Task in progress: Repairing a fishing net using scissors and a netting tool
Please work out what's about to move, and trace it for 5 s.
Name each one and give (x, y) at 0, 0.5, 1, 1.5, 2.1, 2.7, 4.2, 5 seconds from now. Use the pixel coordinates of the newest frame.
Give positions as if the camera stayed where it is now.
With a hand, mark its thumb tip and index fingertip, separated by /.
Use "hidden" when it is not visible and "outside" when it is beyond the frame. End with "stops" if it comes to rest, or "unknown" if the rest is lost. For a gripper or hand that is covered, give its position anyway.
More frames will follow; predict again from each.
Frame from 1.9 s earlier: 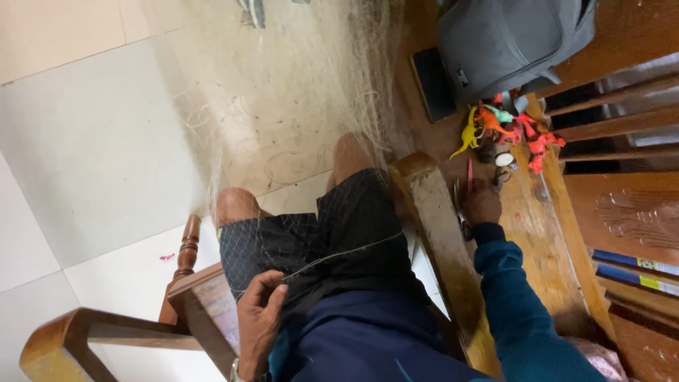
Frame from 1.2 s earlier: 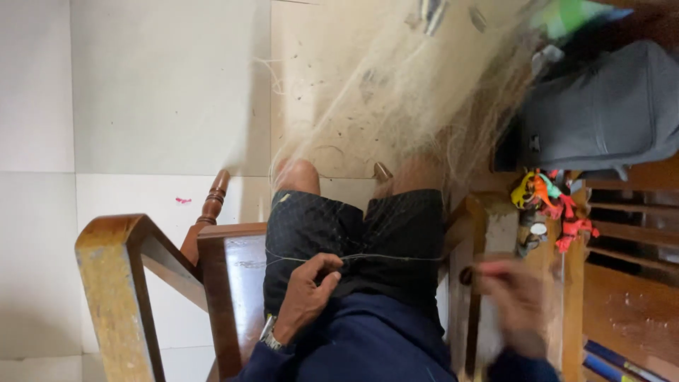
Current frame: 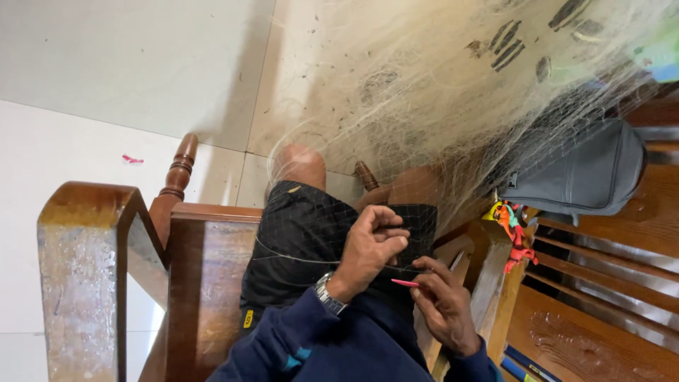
pink netting needle: (407, 283) (411, 284) (409, 285) (428, 251) (367, 237) (368, 278) (340, 324) (299, 348)
translucent fishing net: (456, 101) (452, 103) (452, 100) (448, 106) (451, 101) (454, 114) stops
left hand: (406, 240)/(395, 221) (400, 248)/(392, 233) (399, 234)/(383, 224) (386, 239)/(387, 231) (383, 239)/(385, 229) (385, 246)/(393, 238) (390, 243)/(390, 247) (389, 238)/(389, 242)
right hand: (415, 287)/(413, 288) (415, 289)/(412, 290) (414, 289)/(412, 290) (439, 259)/(437, 249) (387, 231)/(378, 226) (365, 293)/(352, 287) (346, 341)/(330, 336) (296, 363)/(286, 359)

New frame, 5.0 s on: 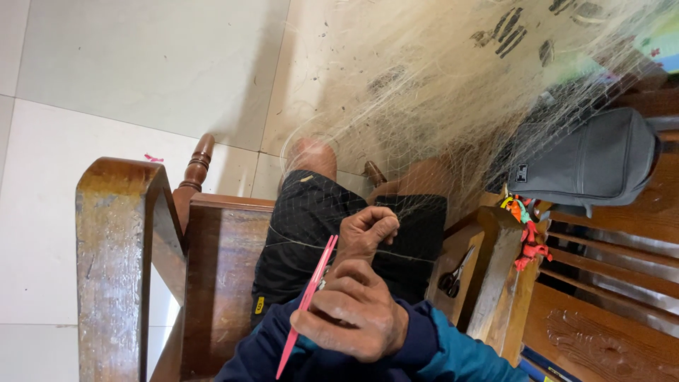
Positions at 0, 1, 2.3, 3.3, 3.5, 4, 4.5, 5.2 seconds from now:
pink netting needle: (308, 301) (301, 308) (304, 309) (406, 229) (399, 225) (369, 225) (291, 375) outside
left hand: (395, 219)/(395, 223) (397, 219)/(397, 222) (396, 221)/(394, 224) (393, 232)/(393, 233) (396, 232)/(397, 232) (395, 230)/(393, 236) (395, 233)/(394, 240) (391, 238)/(391, 245)
right hand: (305, 315)/(296, 312) (302, 331)/(289, 327) (298, 331)/(289, 332) (422, 229)/(417, 222) (411, 226)/(413, 219) (382, 222)/(376, 220) (308, 368)/(297, 363) (298, 380)/(287, 374)

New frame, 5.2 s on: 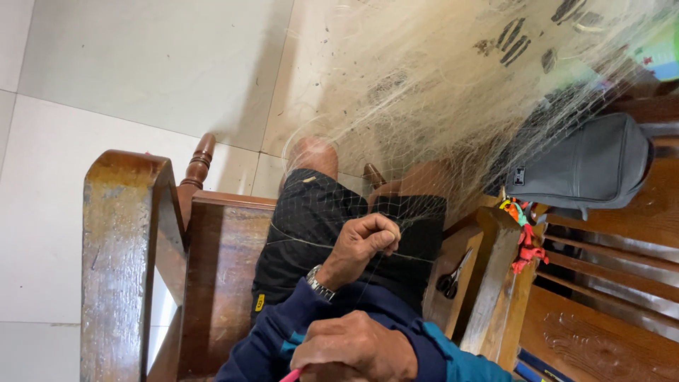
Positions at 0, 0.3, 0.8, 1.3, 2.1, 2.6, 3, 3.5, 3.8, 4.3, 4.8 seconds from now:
pink netting needle: (293, 375) (274, 363) (353, 240) (415, 221) (343, 342) outside (317, 369) (380, 329) (456, 214) (449, 210) (376, 230)
translucent fishing net: (458, 98) (457, 98) (458, 94) (460, 95) (469, 97) (470, 103) (474, 104) (474, 100) (468, 101) stops
left hand: (393, 234)/(393, 241) (398, 246)/(393, 237) (386, 232)/(382, 237) (377, 211)/(398, 234) (386, 219)/(402, 241) (386, 227)/(402, 244) (408, 251)/(408, 241) (392, 238)/(406, 224) (391, 232)/(404, 220) (393, 232)/(405, 221) (402, 225)/(415, 210)
right hand: (304, 369)/(292, 364) (292, 361)/(284, 350) (383, 232)/(377, 222) (447, 216)/(426, 216) (340, 340)/(328, 346) outside/(319, 381) (328, 370)/(313, 363) (401, 315)/(376, 314) (465, 221)/(438, 212) (446, 213)/(427, 212) (402, 235)/(398, 224)

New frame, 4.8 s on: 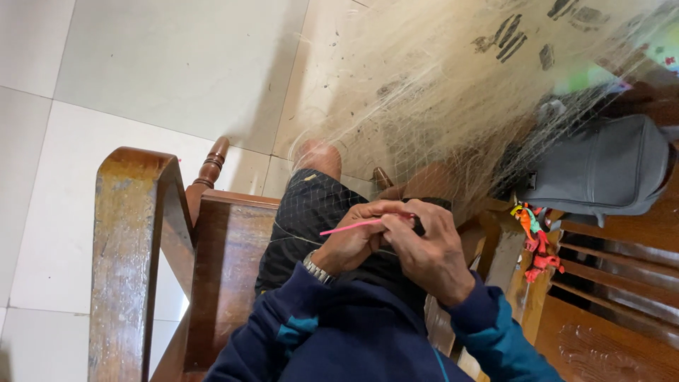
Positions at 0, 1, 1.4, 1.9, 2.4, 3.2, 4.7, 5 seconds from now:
pink netting needle: (366, 224) (391, 235) (488, 219) (531, 270) (425, 280) (451, 233) (392, 212) (395, 215)
translucent fishing net: (462, 98) (471, 99) (471, 97) (461, 93) (449, 90) (442, 97) (432, 99) (430, 100)
left hand: (396, 222)/(409, 208) (390, 239)/(395, 217) (392, 225)/(384, 221) (411, 241)/(397, 235) (376, 201)/(391, 203) (384, 228)/(387, 233) (362, 226)/(367, 226) (357, 226)/(366, 227)
right hand: (392, 230)/(387, 219) (404, 241)/(388, 238) (466, 227)/(463, 220) (513, 277)/(500, 265) (430, 292)/(421, 281) (437, 247)/(430, 242) (400, 223)/(392, 214) (423, 217)/(412, 214)

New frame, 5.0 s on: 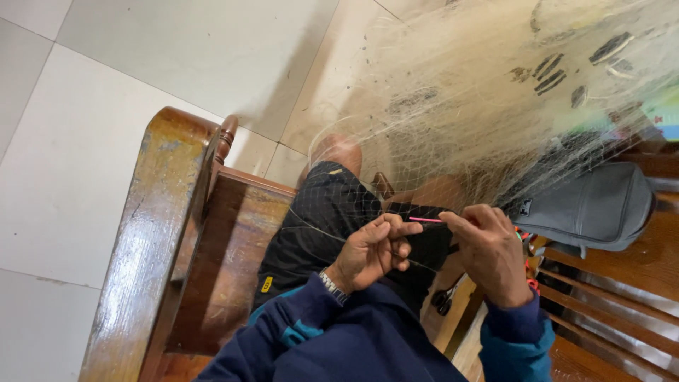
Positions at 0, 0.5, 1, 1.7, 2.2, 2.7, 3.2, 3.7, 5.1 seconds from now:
pink netting needle: (429, 220) (392, 217) (299, 336) (283, 326) (286, 331) (324, 320) (358, 299) (470, 226) (408, 188)
translucent fishing net: (486, 115) (488, 112) (493, 114) (487, 110) (489, 109) (488, 111) (492, 111) (491, 106) (492, 93)
left hand: (389, 224)/(397, 227) (398, 227)/(403, 231) (394, 228)/(401, 229) (395, 223)/(397, 228) (395, 226)/(390, 229) (395, 225)/(387, 224) (394, 218)/(386, 215) (394, 214)/(387, 215) (399, 210)/(394, 210)
right hand: (457, 225)/(446, 221) (412, 219)/(413, 208) (330, 315)/(313, 313) (300, 314)/(298, 311) (302, 318)/(300, 316) (335, 315)/(330, 313) (365, 302)/(358, 296) (463, 241)/(459, 230) (414, 167)/(418, 169)

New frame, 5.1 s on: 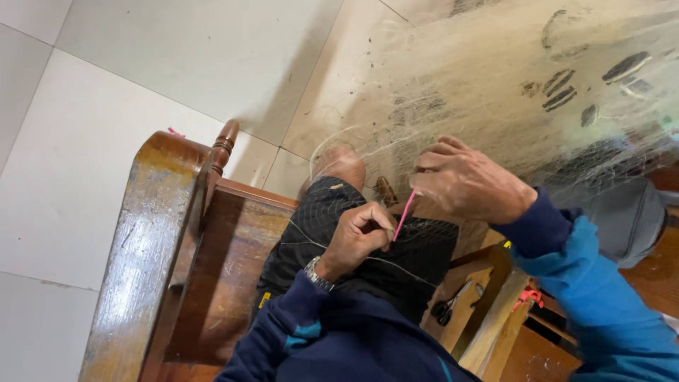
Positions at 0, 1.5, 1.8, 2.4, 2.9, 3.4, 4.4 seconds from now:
pink netting needle: (405, 212) (416, 283) outside (393, 364) (364, 337) (342, 338) (305, 346)
translucent fishing net: (493, 119) (497, 131) (502, 138) (501, 143) (498, 137) stops
left hand: (395, 235)/(390, 235) (394, 236)/(387, 236) (403, 249)/(393, 248) (395, 258)/(389, 254) (382, 237)/(383, 243) (381, 243)/(385, 244) (396, 242)/(384, 244)
right hand: (411, 192)/(416, 192) (387, 294)/(385, 270) outside/(386, 345) outside/(345, 362) (367, 341)/(345, 345) (348, 342)/(337, 339) (291, 366)/(286, 357)

